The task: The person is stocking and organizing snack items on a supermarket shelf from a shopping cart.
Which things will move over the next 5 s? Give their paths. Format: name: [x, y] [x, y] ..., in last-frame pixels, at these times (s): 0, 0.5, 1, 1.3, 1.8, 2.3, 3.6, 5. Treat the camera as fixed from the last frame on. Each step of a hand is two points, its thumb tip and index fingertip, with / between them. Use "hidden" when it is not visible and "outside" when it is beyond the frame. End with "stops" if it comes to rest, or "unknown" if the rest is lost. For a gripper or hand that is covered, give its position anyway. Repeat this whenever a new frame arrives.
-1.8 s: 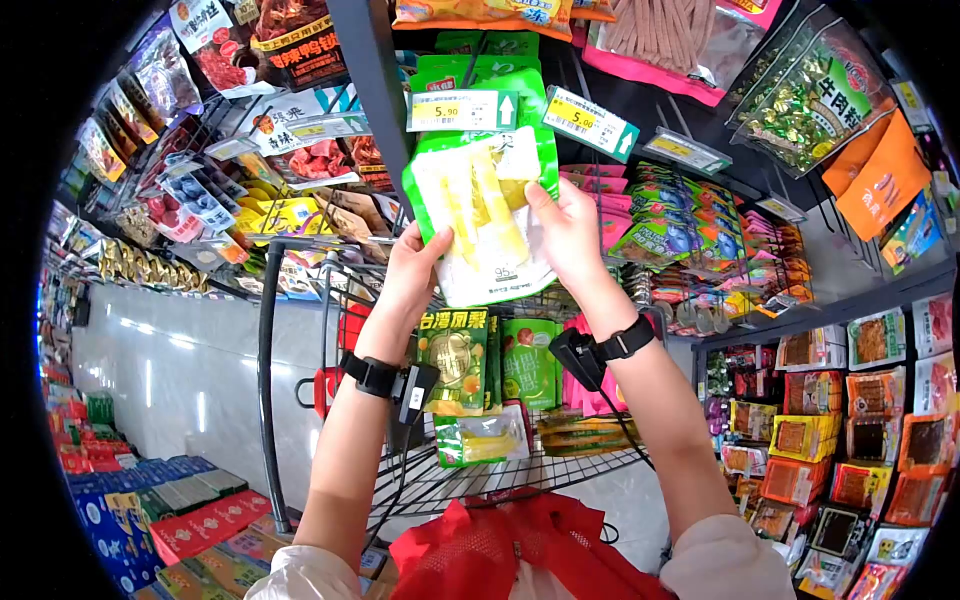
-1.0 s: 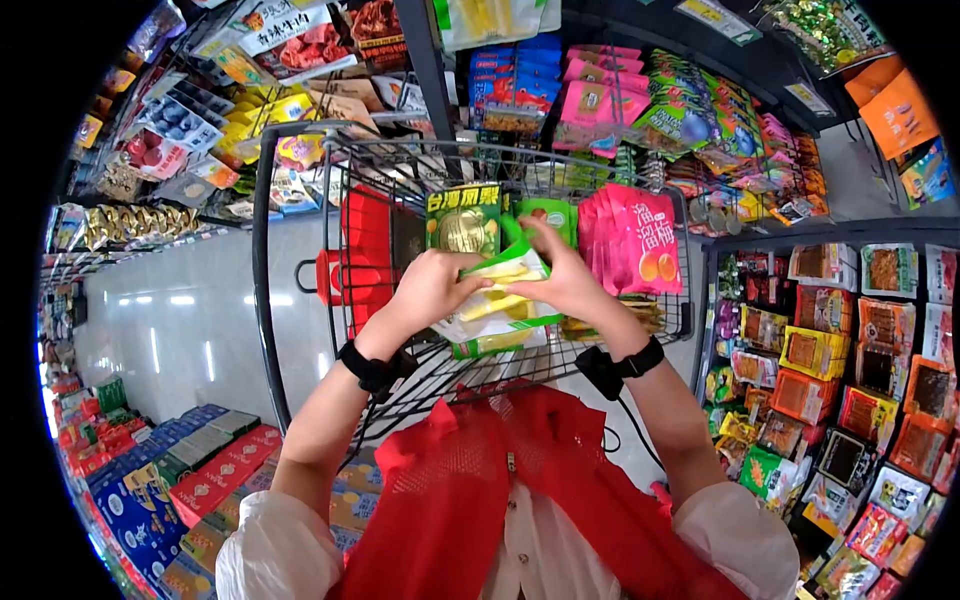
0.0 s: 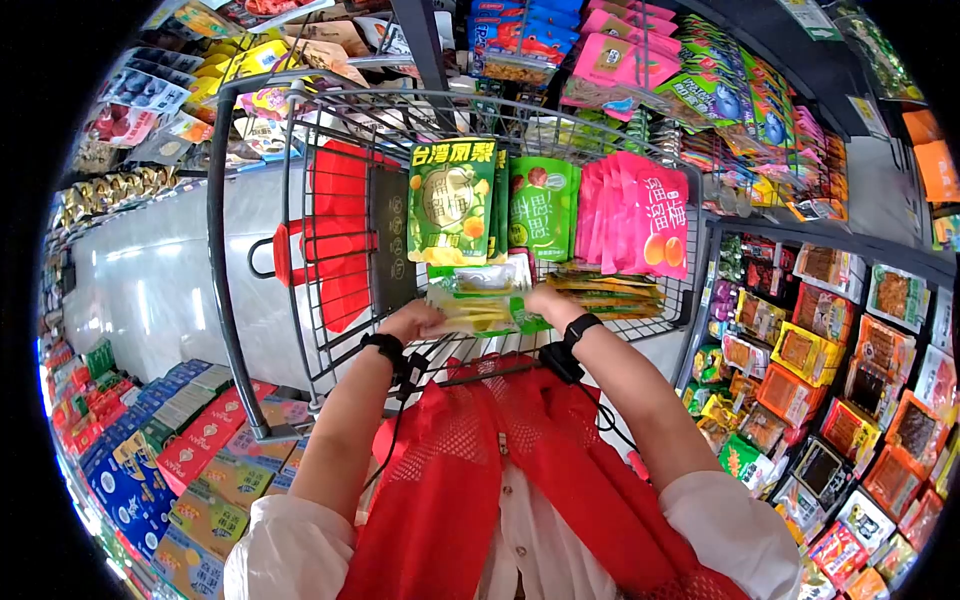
green and white bamboo shoot packet: [486, 312] [486, 294] [485, 290] [487, 292] [485, 289] [479, 293] [510, 283] hidden
green and white bamboo shoot packet: hidden hidden hidden hidden hidden hidden outside [511, 310]
left hand: [442, 313]/[445, 312] [455, 304]/[452, 292] [474, 311]/[476, 281] [465, 300]/[461, 270] [463, 309]/[456, 306] [467, 326]/[469, 312] outside [466, 304]/[468, 288]
right hand: [522, 298]/[526, 296] [514, 297]/[520, 286] [508, 293]/[491, 274] [502, 281]/[492, 264] [526, 271]/[529, 268] [507, 283]/[507, 281] [667, 106]/[670, 78] [561, 303]/[560, 301]

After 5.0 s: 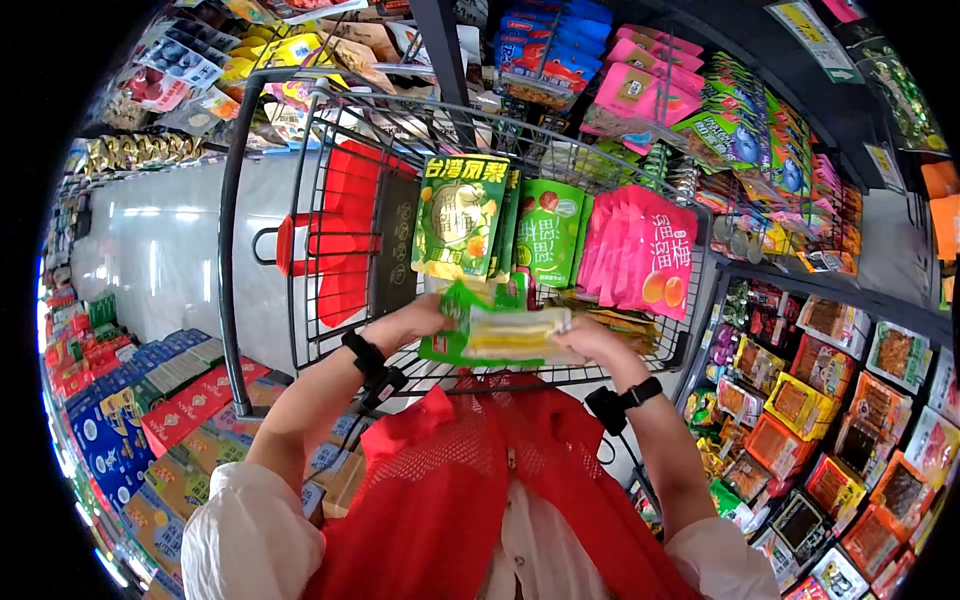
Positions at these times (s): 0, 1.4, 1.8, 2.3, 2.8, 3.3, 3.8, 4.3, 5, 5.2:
green and white bamboo shoot packet: [502, 330] [468, 303] [481, 304] stops
green and white bamboo shoot packet: outside outside outside outside [585, 12] outside [571, 62] [525, 271] [477, 330] [474, 324]
left hand: [458, 319]/[462, 303] [487, 296]/[498, 292] outside outside outside outside [513, 54]/[521, 36] [525, 267]/[527, 249] [437, 315]/[429, 306] [431, 316]/[423, 304]
right hand: [551, 330]/[551, 327] [504, 285]/[504, 286] [574, 221]/[561, 217] [623, 263]/[608, 254] [589, 267]/[571, 257] [577, 301]/[560, 289] [591, 286]/[576, 272] [546, 268]/[563, 225] [521, 311]/[534, 316] [517, 309]/[526, 311]

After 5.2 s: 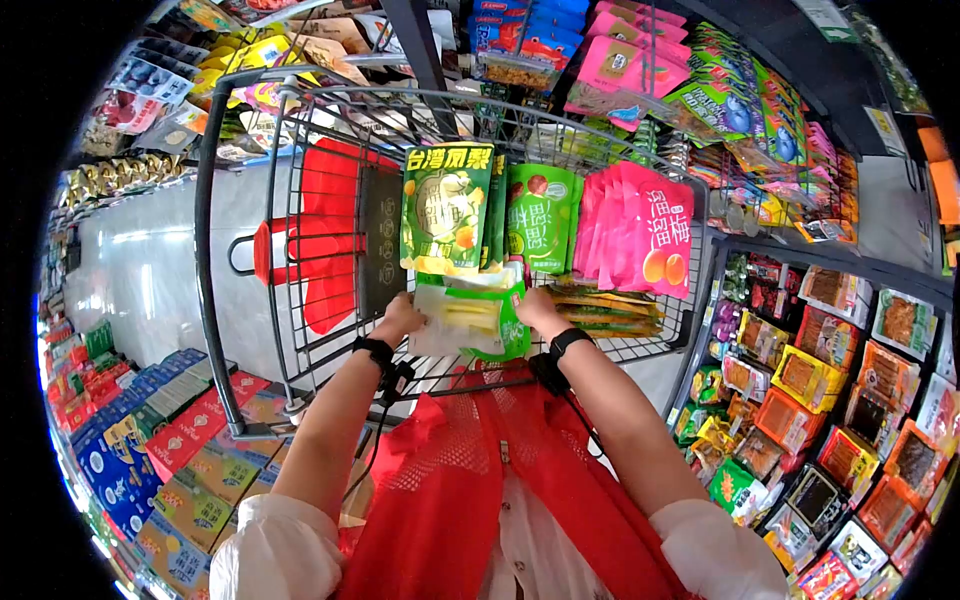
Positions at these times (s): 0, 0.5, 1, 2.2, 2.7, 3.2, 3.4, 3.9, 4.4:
green and white bamboo shoot packet: [470, 318] [472, 300] stops
green and white bamboo shoot packet: hidden hidden hidden hidden outside outside outside [858, 385] outside
left hand: [424, 314]/[415, 302] [460, 335]/[467, 309] [460, 335]/[467, 317] unknown
right hand: [512, 299]/[522, 300] [502, 292]/[508, 278] [480, 313]/[485, 314] [654, 274]/[643, 264] [673, 269]/[660, 262] [681, 271]/[669, 264] [681, 291]/[669, 281] [736, 336]/[751, 280] [538, 479]/[544, 443]

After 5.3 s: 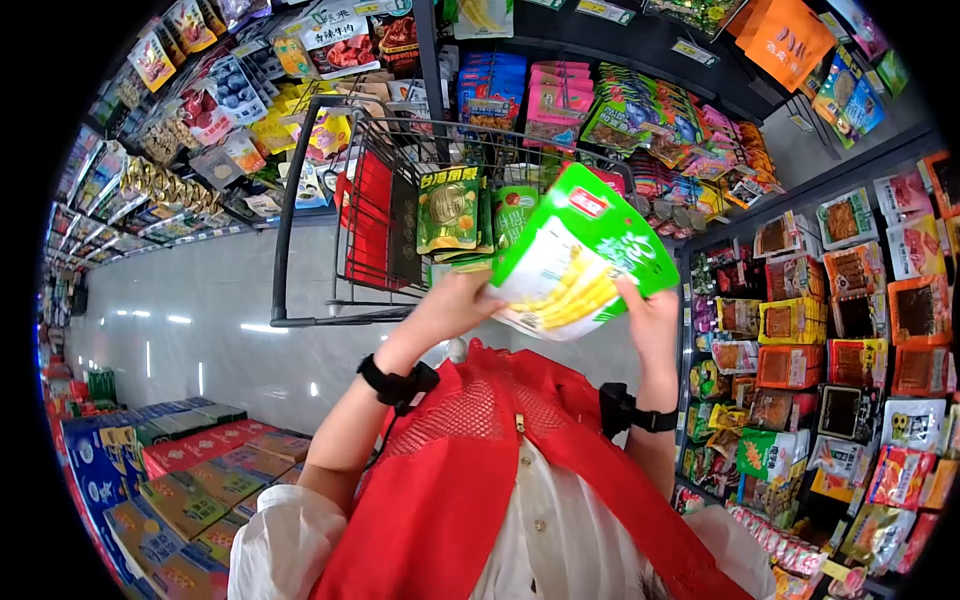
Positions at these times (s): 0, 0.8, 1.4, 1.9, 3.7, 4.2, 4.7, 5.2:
green and white bamboo shoot packet: [578, 258] [588, 284] [506, 209] [481, 228] [472, 291] [472, 277] stops
left hand: [500, 300]/[494, 281] [542, 285]/[542, 281] [451, 251]/[443, 227] [467, 221]/[474, 214] [466, 318]/[475, 313] [499, 56]/[497, 48] [476, 2]/[460, 4] outside
right hand: [619, 277]/[614, 272] [652, 299]/[645, 290] [541, 216]/[541, 181] [490, 205]/[493, 204] [536, 242]/[534, 245] [583, 181]/[575, 181] [621, 185]/[616, 187] [613, 169]/[605, 172]

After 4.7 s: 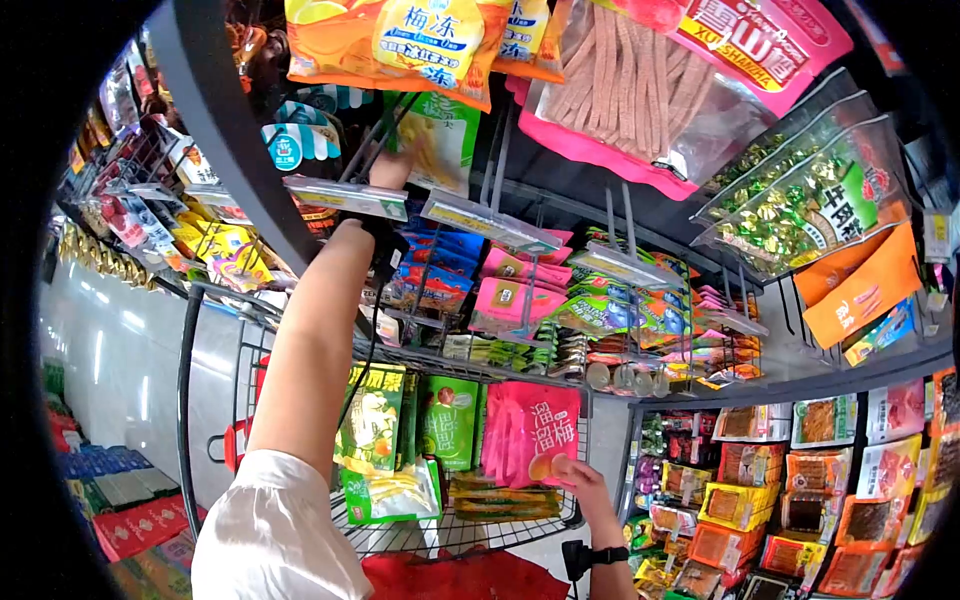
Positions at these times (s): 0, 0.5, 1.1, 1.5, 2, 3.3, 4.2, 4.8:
green and white bamboo shoot packet: [435, 142] [439, 147] [452, 194] [419, 314] [377, 301] [677, 544] [604, 562] outside
left hand: [421, 132]/[399, 128] [446, 123]/[420, 124] [398, 185]/[392, 171] [350, 274]/[351, 250] [335, 250]/[332, 233] outside/[644, 540] [515, 597]/[522, 570] outside
right hand: [569, 467]/[563, 459] [563, 453]/[553, 447] [561, 469]/[551, 462] [569, 488]/[560, 478] [589, 507]/[577, 496] [677, 573]/[682, 539] [650, 581]/[654, 558] outside

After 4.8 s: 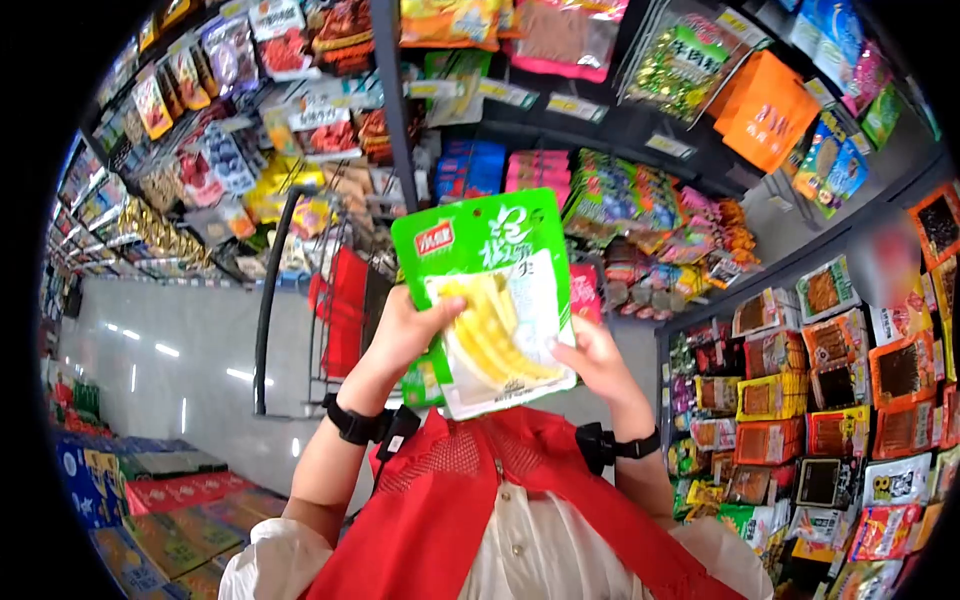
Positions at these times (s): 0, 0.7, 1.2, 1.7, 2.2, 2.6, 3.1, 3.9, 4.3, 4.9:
green and white bamboo shoot packet: [422, 384] [422, 384] [422, 384] [422, 384] [422, 384] [422, 384] [425, 382] [430, 379] [467, 339] [468, 408]
green and white bamboo shoot packet: [487, 304] [420, 381] [353, 343] [410, 334] [450, 349] [450, 353] [442, 383] [437, 380] [461, 362] [462, 370]
left hand: [459, 296]/[463, 286] [384, 405]/[393, 396] [354, 373]/[369, 347] [323, 345]/[374, 339] [394, 320]/[408, 320] [428, 340]/[429, 342] [426, 384]/[421, 386] [427, 376]/[428, 372] [431, 352]/[437, 358] [426, 388]/[418, 381]
right hand: [557, 338]/[549, 315] [470, 418]/[468, 407] [382, 438]/[357, 411] [472, 348]/[474, 336] [484, 351]/[482, 352] [481, 353]/[488, 340] [469, 375]/[475, 376] [450, 361]/[456, 360] [490, 353]/[490, 343] [489, 350]/[488, 347]

